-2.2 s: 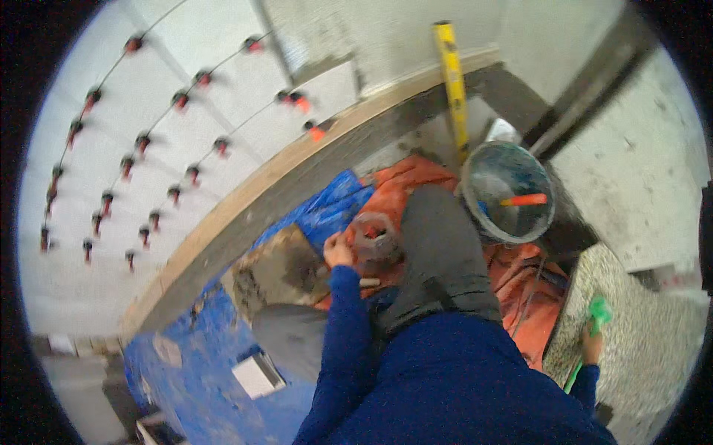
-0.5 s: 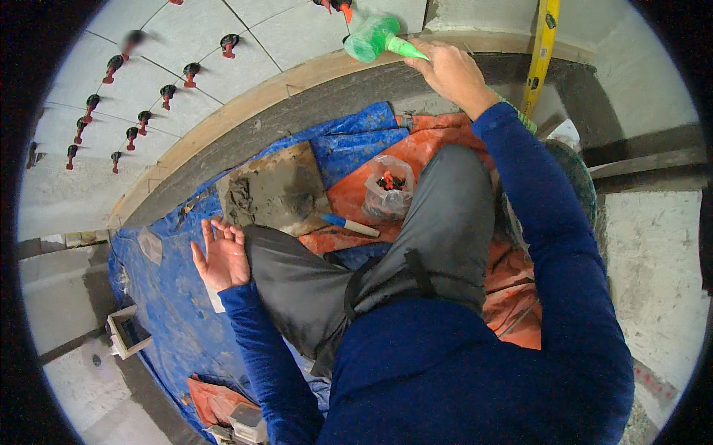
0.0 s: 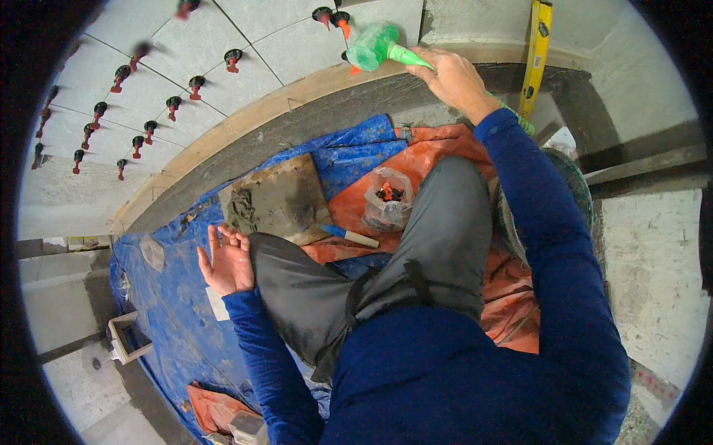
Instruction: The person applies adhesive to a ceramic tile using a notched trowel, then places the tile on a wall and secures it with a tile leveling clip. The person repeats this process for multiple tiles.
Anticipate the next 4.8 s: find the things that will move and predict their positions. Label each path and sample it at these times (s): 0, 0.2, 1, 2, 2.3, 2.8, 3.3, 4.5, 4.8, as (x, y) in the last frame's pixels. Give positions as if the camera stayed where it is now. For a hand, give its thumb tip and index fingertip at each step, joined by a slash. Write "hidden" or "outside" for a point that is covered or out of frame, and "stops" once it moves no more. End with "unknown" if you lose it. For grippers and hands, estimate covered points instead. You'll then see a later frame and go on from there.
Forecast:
green rubber mallet: (403, 55) (403, 55) (395, 64) (396, 82) (387, 157) (393, 171) (608, 273) (553, 400) (553, 400)
mortar-stained bucket: (563, 195) (563, 195) (563, 195) (563, 195) (563, 195) (563, 195) (563, 195) (563, 195) (543, 222)
left hand: (198, 251)/(211, 228) (196, 248)/(209, 225) (197, 242)/(211, 220) (233, 287)/(243, 278) (293, 320)/(298, 320) (303, 324)/(308, 324) (291, 269)/(295, 267) (255, 205)/(254, 197) (254, 263)/(256, 260)
right hand: (410, 67)/(411, 51) (412, 69)/(413, 47) (403, 74)/(401, 56) (399, 96)/(406, 83) (380, 155)/(378, 159) (388, 166)/(381, 165) (611, 259)/(613, 250) (544, 318)/(559, 315) (530, 251)/(533, 260)

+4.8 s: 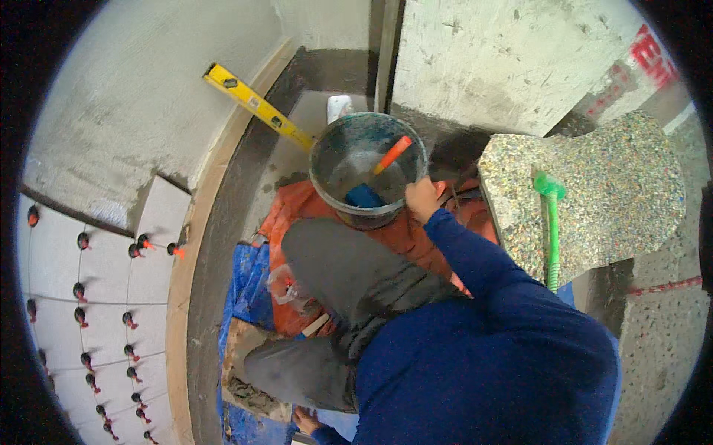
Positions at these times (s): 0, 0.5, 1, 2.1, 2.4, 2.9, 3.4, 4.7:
mortar-stained bucket: (368, 167) (372, 157) stops
left hand: (294, 407)/(295, 404) (316, 397)/(317, 395) (385, 416)/(386, 413) (425, 428)/(426, 425) (419, 424)/(419, 421) (424, 438)/(427, 435) (413, 430)/(416, 428) (281, 412)/(284, 403)
right hand: (409, 182)/(420, 182) (417, 153)/(423, 151) (483, 174)/(479, 153) (490, 179)/(488, 157) (488, 176)/(485, 153) (508, 190)/(505, 165) (501, 190)/(496, 163) (500, 186)/(495, 175)

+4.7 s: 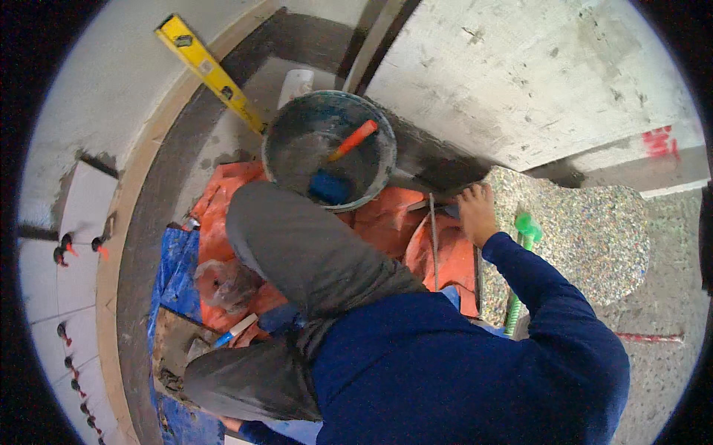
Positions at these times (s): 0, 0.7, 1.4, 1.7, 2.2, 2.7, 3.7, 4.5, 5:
white square ceramic tile: outside outside outside outside outside outside outside outside (124, 318)
left hand: (214, 410)/(215, 399) (253, 394)/(254, 384) outside (172, 415)/(166, 404) (166, 385)/(172, 379) (253, 421)/(261, 421) (257, 430)/outside outside/(124, 414) (137, 316)/(126, 306)
right hand: (464, 211)/(462, 197) (345, 166)/(343, 160) (337, 167)/(338, 166) (350, 160)/(351, 154) (354, 145)/(351, 139) (355, 122)/(351, 116) (327, 63)/(313, 42) (102, 299)/(89, 302) (126, 306)/(115, 286)

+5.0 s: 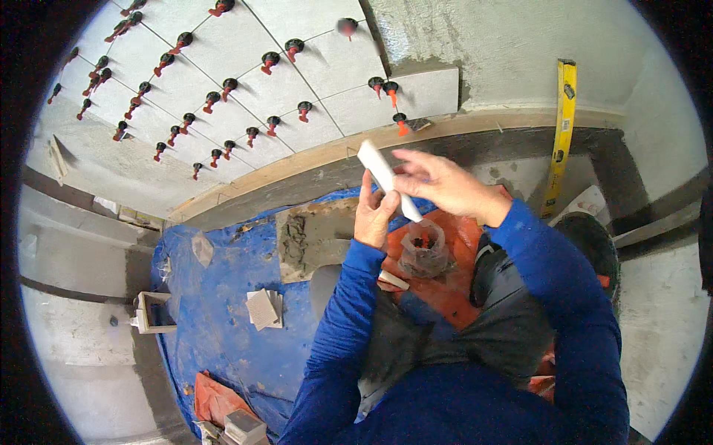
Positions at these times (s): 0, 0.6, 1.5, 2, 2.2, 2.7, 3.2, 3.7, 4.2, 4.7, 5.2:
white square ceramic tile: (389, 180) (406, 175) (417, 185) (439, 184) (490, 111) (484, 92) (477, 93) (476, 91) (471, 87) stops
left hand: (384, 188)/(372, 172) (375, 192)/(373, 186) (385, 202)/(383, 196) (388, 201)/(383, 188) (341, 211)/(337, 198) (325, 224)/(325, 219) (326, 224)/(327, 220) (330, 224)/(332, 222) (334, 225)/(334, 223) (340, 223)/(338, 221) (341, 223)/(339, 221)
right hand: (403, 180)/(400, 160) (426, 162)/(418, 158) (426, 164)/(423, 127) (438, 169)/(429, 149) (486, 97)/(484, 81) (486, 77)/(481, 68) (475, 77)/(474, 66) (476, 74)/(474, 65) (477, 72)/(477, 61) (471, 68)/(477, 61) (471, 65)/(477, 60)

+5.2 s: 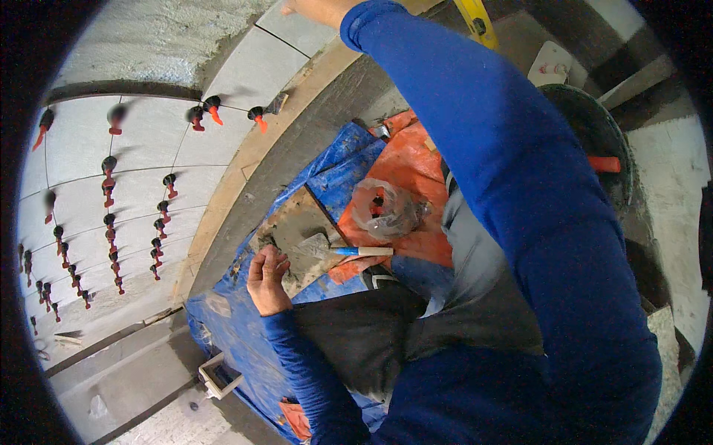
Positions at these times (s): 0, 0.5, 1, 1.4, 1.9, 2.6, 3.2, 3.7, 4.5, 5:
white square ceramic tile: (296, 27) (295, 28) (302, 24) outside (247, 59) (254, 205) (247, 226) (293, 203) (252, 212) (340, 174)
left hand: (267, 254)/(270, 248) (271, 250)/(274, 245) (271, 251)/(275, 247) (274, 245)/(277, 240) (285, 240)/(286, 232) (263, 253)/(266, 243) (238, 270)/(242, 258) (319, 246)/(328, 232) (308, 230)/(306, 207) (320, 219)/(312, 197)
right hand: (283, 3)/outside (280, 3)/outside outside outside (240, 5)/(244, 8) (248, 163)/(253, 160) (263, 204)/(267, 191) (241, 175)/(255, 168) (243, 201)/(237, 183) (299, 177)/(283, 159)

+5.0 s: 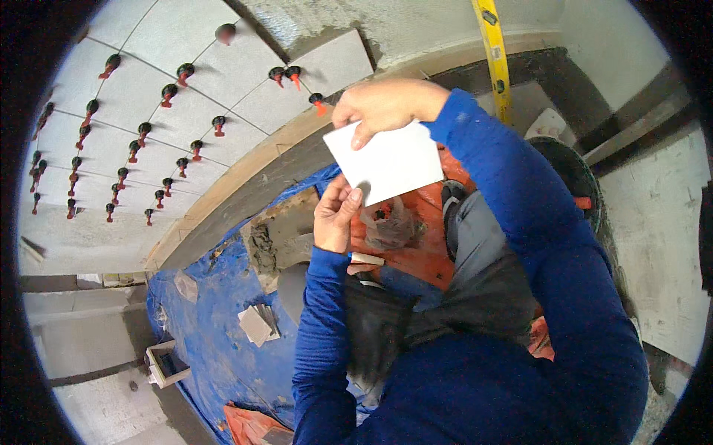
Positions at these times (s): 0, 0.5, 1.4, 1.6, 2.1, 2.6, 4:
white square ceramic tile: (385, 160) (337, 142) (338, 127) (360, 134) (364, 98) (315, 115) (346, 123)
left hand: (355, 194)/(350, 177) (344, 184)/(333, 172) (301, 151)/(306, 138) (318, 138)/(325, 130) (336, 162)/(344, 149) (309, 160)/(307, 147) (342, 168)/(346, 163)
right hand: (359, 149)/(345, 134) (356, 112)/(352, 102) (361, 76)/(350, 50) (357, 107)/(343, 89) (372, 61)/(364, 58) (342, 91)/(337, 81) (371, 92)/(367, 84)

